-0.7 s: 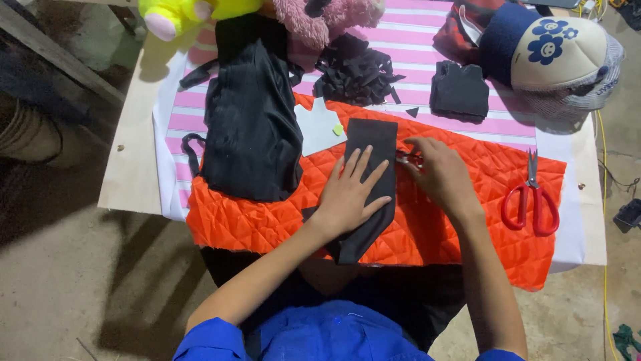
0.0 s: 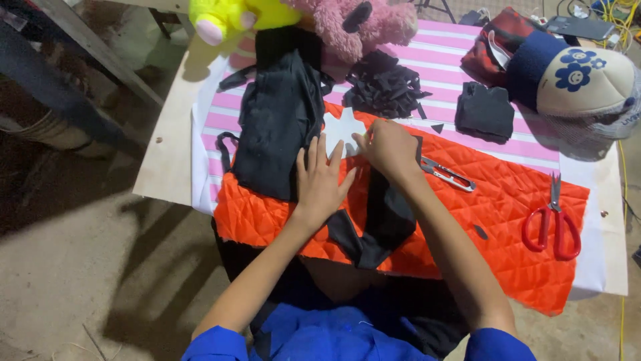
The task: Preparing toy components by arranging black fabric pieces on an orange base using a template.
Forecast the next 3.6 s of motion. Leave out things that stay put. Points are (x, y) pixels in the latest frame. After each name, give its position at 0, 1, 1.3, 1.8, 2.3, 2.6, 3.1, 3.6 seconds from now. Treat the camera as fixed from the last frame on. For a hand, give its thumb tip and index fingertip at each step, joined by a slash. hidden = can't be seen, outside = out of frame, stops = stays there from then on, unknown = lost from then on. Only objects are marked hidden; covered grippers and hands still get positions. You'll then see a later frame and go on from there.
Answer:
white vest-shaped template: (344, 133) (402, 158) (404, 160) (397, 155) stops
small thread snips: (446, 173) (462, 170) (468, 169) (473, 171) stops
left hand: (355, 172)/(340, 144) (404, 199)/(401, 162) (403, 199)/(403, 166) (398, 197)/(402, 169) (403, 194)/(403, 169) (404, 195)/(408, 166) (403, 199)/(396, 149) (402, 196)/(393, 152)
right hand: (357, 139)/(370, 139) (423, 159)/(426, 156) (439, 156)/(432, 147) (416, 134)/(420, 132) (427, 134)/(429, 130) (436, 156)/(442, 150) (411, 170)/(410, 160) (409, 170)/(411, 160)

